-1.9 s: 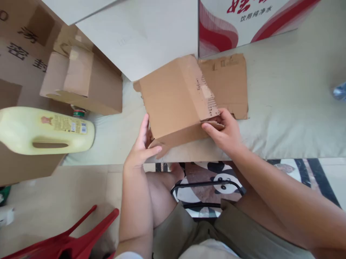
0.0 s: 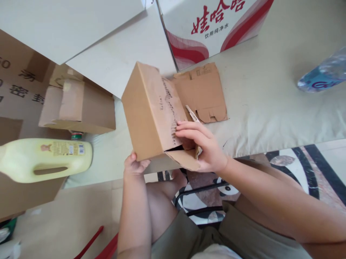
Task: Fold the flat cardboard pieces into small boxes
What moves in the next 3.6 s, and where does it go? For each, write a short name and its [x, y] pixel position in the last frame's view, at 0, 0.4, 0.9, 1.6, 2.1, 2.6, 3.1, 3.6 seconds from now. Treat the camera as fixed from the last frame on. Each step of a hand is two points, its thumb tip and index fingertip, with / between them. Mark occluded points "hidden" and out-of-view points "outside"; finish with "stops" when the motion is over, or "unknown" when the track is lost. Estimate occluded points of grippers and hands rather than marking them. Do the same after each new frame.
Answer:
brown cardboard box with taped flaps: [154, 114] [159, 113] [156, 119] [110, 131] [145, 126] [150, 121] [157, 137] [164, 134]
right hand: [177, 164]/[173, 138] [188, 131]/[185, 127] [178, 157]/[178, 119] [188, 148]/[182, 115] [176, 148]/[171, 125] [183, 134]/[177, 118] [184, 135]/[182, 122] [199, 120]/[187, 123]

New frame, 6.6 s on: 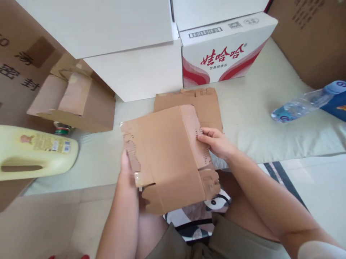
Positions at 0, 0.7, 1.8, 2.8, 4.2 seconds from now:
brown cardboard box with taped flaps: [169, 157] [184, 130] hidden hidden hidden
brown cardboard box with taped flaps: [76, 103] [76, 103] [76, 103] [99, 118] [138, 151]
left hand: [131, 138]/[145, 141] [135, 138]/[140, 133] [139, 138]/[144, 138] [75, 167]/[76, 172] [102, 147]/[102, 143]
right hand: [195, 138]/[194, 137] [233, 138]/[228, 131] [218, 95]/[221, 92] [94, 132]/[105, 131] [175, 149]/[170, 142]

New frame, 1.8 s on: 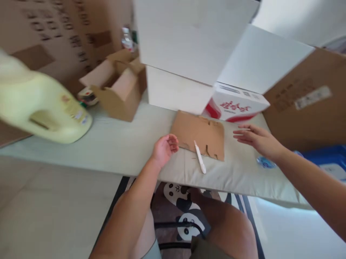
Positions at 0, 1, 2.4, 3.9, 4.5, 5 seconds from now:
brown cardboard box with taped flaps: [115, 90] [132, 108] [155, 148] [168, 152] [168, 153] [174, 152]
white utility knife: [200, 158] [200, 158] [200, 158] [200, 158] [199, 153] [231, 158]
left hand: [169, 137]/[173, 139] [99, 141]/[100, 145] [138, 132]/[141, 130] [161, 139]/[156, 135] [157, 139]/[153, 136] [159, 138]/[154, 137]
right hand: [238, 130]/[238, 129] [142, 118]/[144, 121] [196, 156]/[187, 150] [197, 167]/[194, 151] [200, 161]/[200, 154] [234, 165]/[229, 164]

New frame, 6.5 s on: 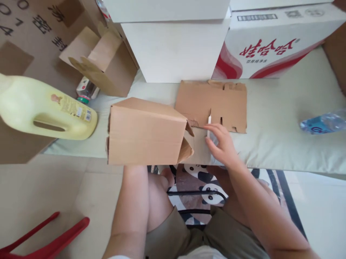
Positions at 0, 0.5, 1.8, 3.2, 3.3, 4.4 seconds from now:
brown cardboard box with taped flaps: [180, 124] [184, 116] [193, 108] [189, 136] [189, 134] [182, 126]
right hand: [205, 138]/[201, 127] [209, 149]/[208, 146] [212, 132]/[216, 136] [232, 136]/[223, 142] [231, 135]/[224, 145] [224, 131]/[228, 146]

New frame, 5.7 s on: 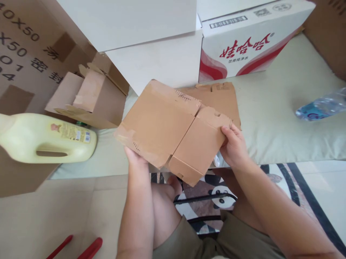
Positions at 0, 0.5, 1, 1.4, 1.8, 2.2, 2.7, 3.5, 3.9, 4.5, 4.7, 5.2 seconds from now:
brown cardboard box with taped flaps: [173, 131] [176, 117] [250, 64] outside [324, 10] stops
brown cardboard box with rounded tabs: [89, 101] [89, 101] [89, 101] [89, 101] [89, 101] [89, 101] [91, 108] [148, 122] [159, 155] [161, 145] [163, 146] [166, 153]
left hand: [125, 133]/[136, 125] [141, 129]/[141, 126] [129, 131]/[138, 133] [131, 129]/[139, 132] [129, 131]/[137, 133] [116, 137]/[121, 140] [109, 142]/[110, 145] [91, 153]/[94, 154] [88, 149]/[106, 141] [124, 133]/[123, 130] [130, 132]/[126, 127] [128, 134]/[139, 133]
right hand: [221, 127]/[220, 124] [206, 136]/[210, 141] [287, 101]/[288, 111] outside [313, 56]/[319, 49] [193, 93]/[192, 88] [83, 117]/[67, 106] [169, 153]/[172, 157] [197, 168]/[194, 170] [194, 161]/[191, 136] [197, 153]/[190, 138] [201, 171]/[206, 164]

